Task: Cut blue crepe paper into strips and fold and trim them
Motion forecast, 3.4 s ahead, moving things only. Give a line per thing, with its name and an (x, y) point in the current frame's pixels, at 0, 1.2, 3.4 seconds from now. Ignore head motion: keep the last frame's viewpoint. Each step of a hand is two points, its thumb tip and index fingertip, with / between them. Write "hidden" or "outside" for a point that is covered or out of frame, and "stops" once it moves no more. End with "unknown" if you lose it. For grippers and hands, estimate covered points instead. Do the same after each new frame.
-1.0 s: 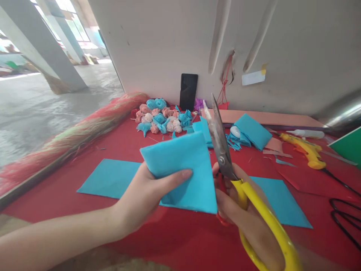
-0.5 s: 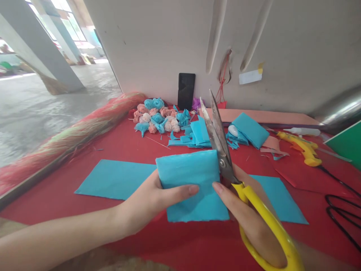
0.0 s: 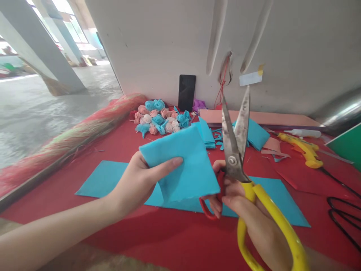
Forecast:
scissors with yellow and red handles: (238, 176) (227, 190) (224, 190)
left hand: (184, 157)/(186, 150) (181, 155)/(180, 142) (184, 156)/(183, 148)
right hand: (211, 183)/(207, 176) (209, 188)/(206, 200) (206, 189)/(198, 194)

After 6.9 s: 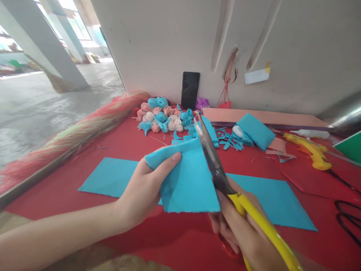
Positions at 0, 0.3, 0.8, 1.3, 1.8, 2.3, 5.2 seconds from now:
scissors with yellow and red handles: (227, 190) (229, 176) (225, 193) (225, 193) (225, 192) (229, 165) (218, 159)
square stack of blue crepe paper: (186, 175) (185, 174) (185, 173) (184, 174) (185, 174) (185, 173) (179, 160)
left hand: (184, 154)/(181, 159) (183, 153)/(180, 158) (182, 151)/(180, 155) (184, 151)/(181, 154) (184, 154)/(182, 157) (182, 150)/(184, 154) (208, 220)/(216, 210)
right hand: (208, 189)/(209, 203) (209, 186)/(202, 183) (208, 193)/(201, 198) (206, 191)/(199, 200) (205, 188)/(200, 200) (214, 170)/(212, 175) (221, 131)/(214, 133)

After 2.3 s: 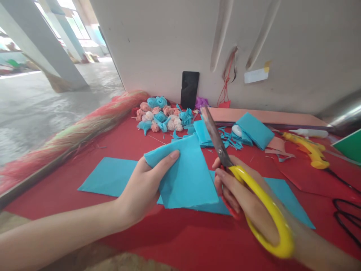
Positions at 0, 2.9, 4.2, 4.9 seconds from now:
scissors with yellow and red handles: (228, 164) (218, 159) stops
square stack of blue crepe paper: (184, 172) (178, 160) stops
folded blue crepe paper piece: hidden (214, 125) (207, 177) (205, 184)
left hand: (181, 150)/(183, 153) (207, 218)/(215, 209) (191, 170)/(200, 165) (198, 166)/(178, 177)
right hand: (213, 169)/(211, 175) (220, 130)/(213, 133) (234, 177)/(219, 179) (224, 182)/(218, 164)

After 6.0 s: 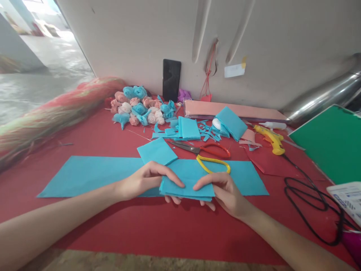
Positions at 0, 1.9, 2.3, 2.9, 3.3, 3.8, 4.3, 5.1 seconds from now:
folded blue crepe paper piece: (187, 188) (197, 210) (195, 226) (192, 190) (188, 198) (202, 187) (193, 200) (190, 193)
left hand: (174, 183)/(184, 190) (177, 200)/(184, 223) (195, 220)/(186, 236) (192, 190)/(191, 212) (187, 200)/(192, 199) (188, 196)/(184, 216) (192, 192)/(195, 193) (196, 197)/(195, 216)
right hand: (203, 184)/(194, 191) (193, 208)/(202, 210) (189, 225)/(200, 224) (213, 163)/(211, 173) (194, 185)/(196, 192) (205, 174)/(209, 185) (203, 181)/(208, 192) (202, 170)/(204, 173)

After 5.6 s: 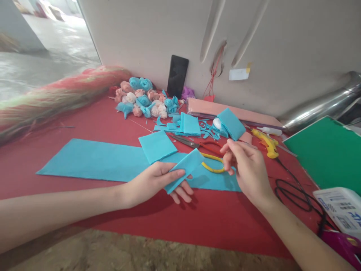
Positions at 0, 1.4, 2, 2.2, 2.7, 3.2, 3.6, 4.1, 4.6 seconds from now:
folded blue crepe paper piece: (184, 170) (189, 205) (188, 201) (187, 197) (200, 191) (190, 222) (191, 207) (189, 190) (186, 202)
left hand: (192, 173)/(189, 189) (194, 213)/(193, 231) (194, 213)/(190, 231) (196, 208)/(193, 227) (193, 245)/(196, 261) (181, 222)/(208, 230) (188, 219)/(189, 223) (189, 206)/(188, 202) (192, 189)/(186, 193)
right hand: (223, 144)/(218, 155) (174, 208)/(179, 200) (194, 178)/(198, 187) (204, 162)/(200, 165) (205, 164)/(207, 171) (190, 184)/(194, 190) (187, 185)/(191, 190) (195, 175)/(191, 177) (194, 175)/(193, 176)

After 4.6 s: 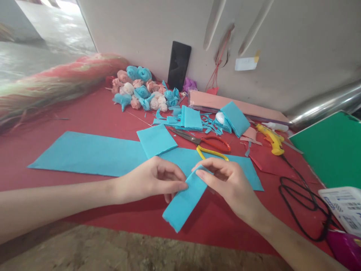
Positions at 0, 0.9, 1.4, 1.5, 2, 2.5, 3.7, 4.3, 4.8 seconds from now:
folded blue crepe paper piece: (186, 200) (184, 190) (187, 184) (187, 184) (188, 179) (184, 196) (188, 195) (184, 211) (185, 195)
left hand: (192, 187)/(186, 191) (184, 174)/(183, 178) (179, 177)/(178, 196) (179, 172)/(179, 178) (191, 183)/(176, 190) (178, 197)/(170, 206) (199, 211)/(188, 230) (193, 232)/(190, 248) (198, 207)/(185, 238)
right hand: (195, 172)/(194, 173) (193, 179)/(189, 175) (197, 177)/(196, 188) (199, 177)/(198, 190) (205, 173)/(199, 186) (190, 193)/(188, 194) (190, 183)/(188, 200) (180, 205)/(183, 219) (188, 181)/(190, 188)

